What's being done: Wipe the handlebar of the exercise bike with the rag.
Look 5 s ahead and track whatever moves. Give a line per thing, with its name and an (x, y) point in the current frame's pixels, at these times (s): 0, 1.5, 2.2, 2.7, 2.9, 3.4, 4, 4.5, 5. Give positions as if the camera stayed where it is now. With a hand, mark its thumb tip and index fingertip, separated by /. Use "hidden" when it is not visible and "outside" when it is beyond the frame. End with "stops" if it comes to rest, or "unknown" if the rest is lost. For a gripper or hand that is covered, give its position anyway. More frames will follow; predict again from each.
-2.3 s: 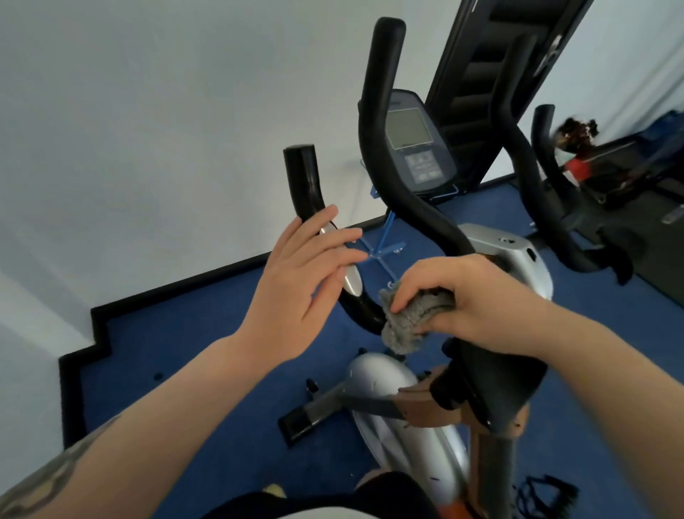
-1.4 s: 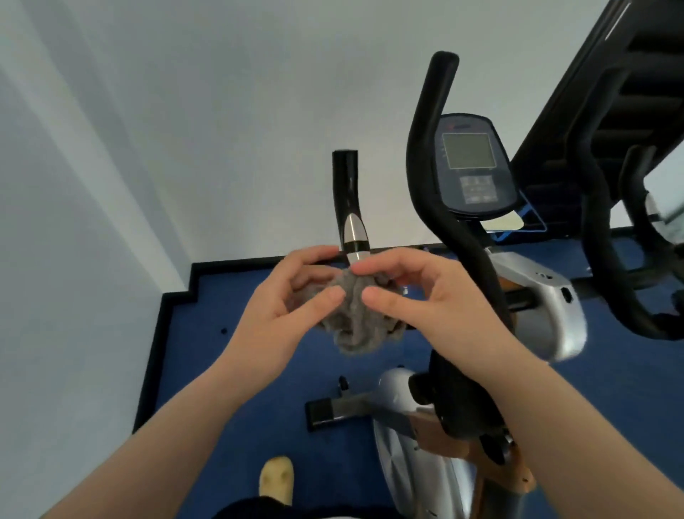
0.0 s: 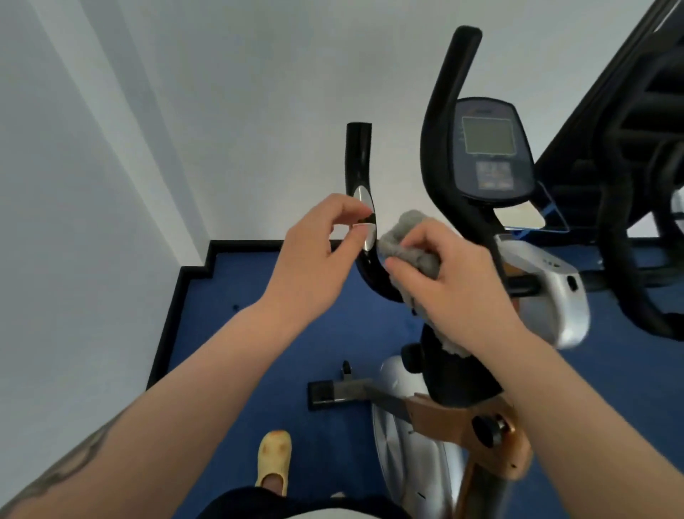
gray rag: (411, 255) (408, 291) (376, 276) (367, 235) (359, 200) (349, 161) (341, 166) (354, 206) (357, 151)
left hand: (363, 226)/(374, 215) (363, 248)/(381, 233) (341, 228)/(355, 202) (376, 252)/(345, 202) (384, 253)/(358, 218) (389, 263)/(373, 227) (385, 264)/(373, 228) (389, 263)/(368, 233) (312, 216)/(309, 188)
right hand: (383, 261)/(399, 260) (394, 293)/(394, 269) (361, 263)/(372, 267) (348, 189)/(353, 209) (350, 159)/(353, 170) (345, 138)/(339, 109) (334, 116)/(327, 115) (347, 171)/(349, 170) (340, 167)/(338, 158)

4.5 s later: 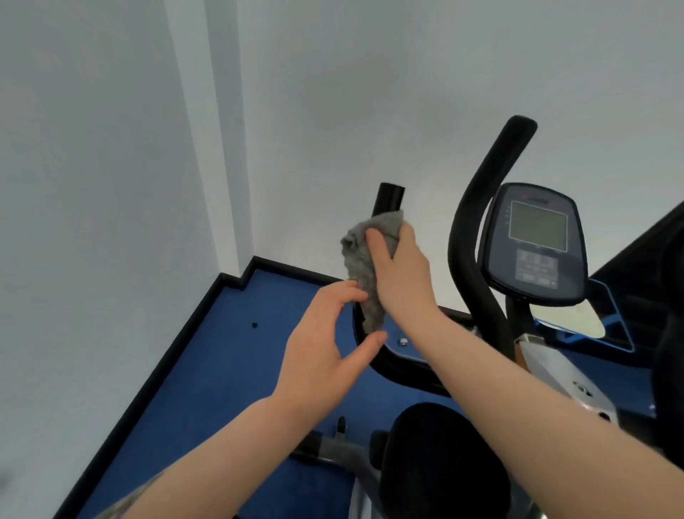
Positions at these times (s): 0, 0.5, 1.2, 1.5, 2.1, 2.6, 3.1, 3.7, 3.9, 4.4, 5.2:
gray rag: (370, 262) (385, 209) (362, 274) (353, 299) (383, 343) (393, 363) (439, 374) (447, 432) (430, 396) (471, 444) (470, 445)
left hand: (383, 332)/(369, 294) (320, 261)/(322, 234) (364, 199)/(395, 192) (379, 222)/(402, 218) (387, 253)/(404, 256) (385, 269)/(398, 285) (391, 272)/(403, 288) (423, 403)/(443, 379) (427, 422)/(442, 378) (416, 416)/(444, 391) (412, 414)/(444, 398)
right hand: (371, 226)/(374, 226) (364, 221)/(365, 212) (341, 273)/(351, 282) (333, 309)/(333, 307) (368, 359)/(374, 334) (381, 359)/(387, 339) (429, 383)/(429, 366) (447, 427)/(432, 388) (445, 384)/(438, 384) (479, 443)/(486, 419) (478, 447)/(483, 432)

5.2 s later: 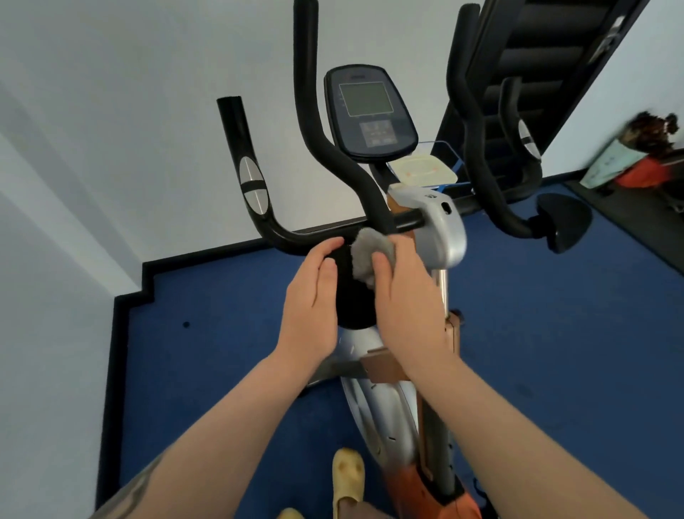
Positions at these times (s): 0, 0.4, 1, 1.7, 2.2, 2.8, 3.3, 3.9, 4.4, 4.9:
gray rag: (371, 255) (380, 237) (357, 275) (371, 254) (409, 215) (398, 248) (395, 222) (408, 206) (402, 202) (326, 226)
left hand: (328, 260)/(345, 240) (324, 256)/(335, 235) (316, 257)/(343, 247) (331, 235)/(338, 252) (327, 236)/(339, 249) (329, 239)/(341, 250) (328, 239)/(342, 249) (329, 238)/(343, 249) (328, 241)/(347, 249) (327, 254)/(340, 242)
right hand: (373, 249)/(377, 245) (380, 215)/(379, 207) (346, 292)/(345, 277) (373, 259)/(361, 236) (406, 205)/(398, 201) (392, 277)/(388, 241) (387, 230)/(390, 211) (398, 193)/(397, 190) (394, 193)/(389, 180) (325, 241)/(311, 226)

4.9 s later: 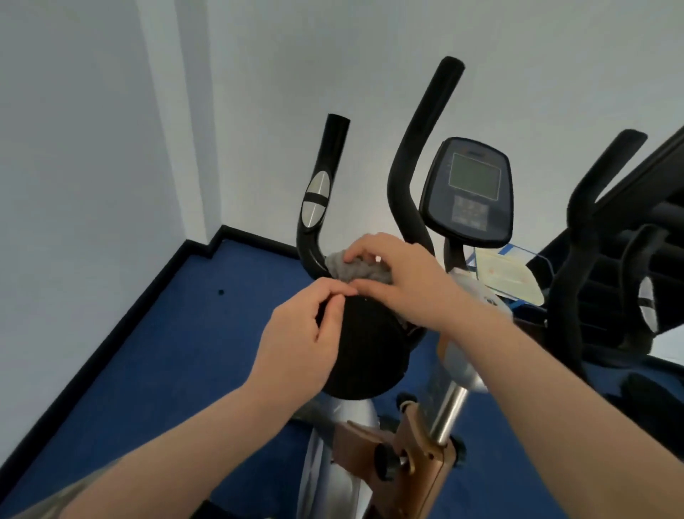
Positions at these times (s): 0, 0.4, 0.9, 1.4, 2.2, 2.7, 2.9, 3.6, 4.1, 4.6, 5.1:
gray rag: (358, 269) (334, 260) (310, 228) (308, 219) (301, 233) (309, 150) (310, 136) (321, 237) (331, 261) (343, 268) (341, 269)
left hand: (339, 296)/(360, 292) (337, 296)/(357, 291) (337, 295)/(354, 290) (343, 300)/(370, 287) (340, 301)/(367, 291) (338, 300)/(365, 288) (337, 298)/(365, 285) (332, 301)/(347, 291) (329, 311)/(341, 302) stops
right hand: (349, 283)/(344, 260) (319, 268)/(328, 249) (301, 220)/(291, 204) (306, 195)/(295, 198) (288, 218)/(300, 211) (315, 140)/(320, 131) (316, 129)/(315, 112) (311, 242)/(324, 210) (323, 265)/(352, 283) (343, 273)/(366, 278) (332, 255)/(345, 275)

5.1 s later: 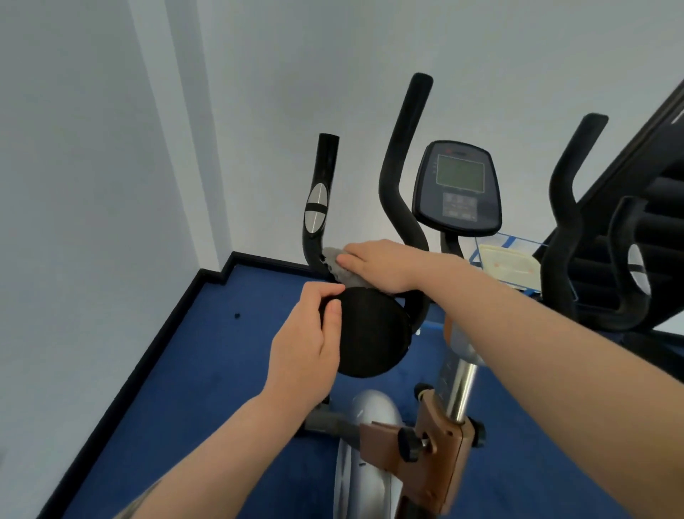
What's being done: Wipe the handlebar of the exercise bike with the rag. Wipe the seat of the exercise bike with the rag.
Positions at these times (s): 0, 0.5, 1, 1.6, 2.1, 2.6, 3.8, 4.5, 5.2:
gray rag: (345, 268) (366, 293) (383, 298) outside outside outside hidden hidden hidden
left hand: (333, 300)/(343, 291) (328, 317)/(337, 284) (317, 332)/(327, 299) outside outside outside unknown
right hand: (336, 255)/(349, 273) (373, 294)/(364, 271) (391, 299)/(388, 272) outside/(73, 456) outside outside unknown

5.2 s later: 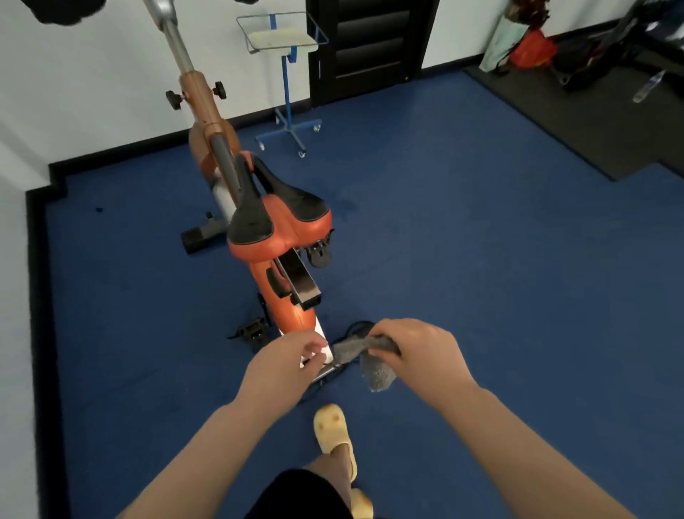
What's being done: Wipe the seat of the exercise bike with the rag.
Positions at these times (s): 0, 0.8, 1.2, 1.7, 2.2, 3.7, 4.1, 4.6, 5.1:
gray rag: (367, 356) (457, 174) (455, 132) (376, 96) (336, 43) outside outside outside outside
left hand: (320, 352)/(326, 343) (414, 203)/(414, 197) (427, 163)/(426, 157) (352, 120)/(349, 117) (320, 69)/(317, 68) outside outside outside outside
right hand: (370, 348)/(371, 338) (459, 171)/(457, 170) (453, 127)/(452, 125) (374, 92)/(372, 93) (334, 42)/(333, 40) outside outside outside outside

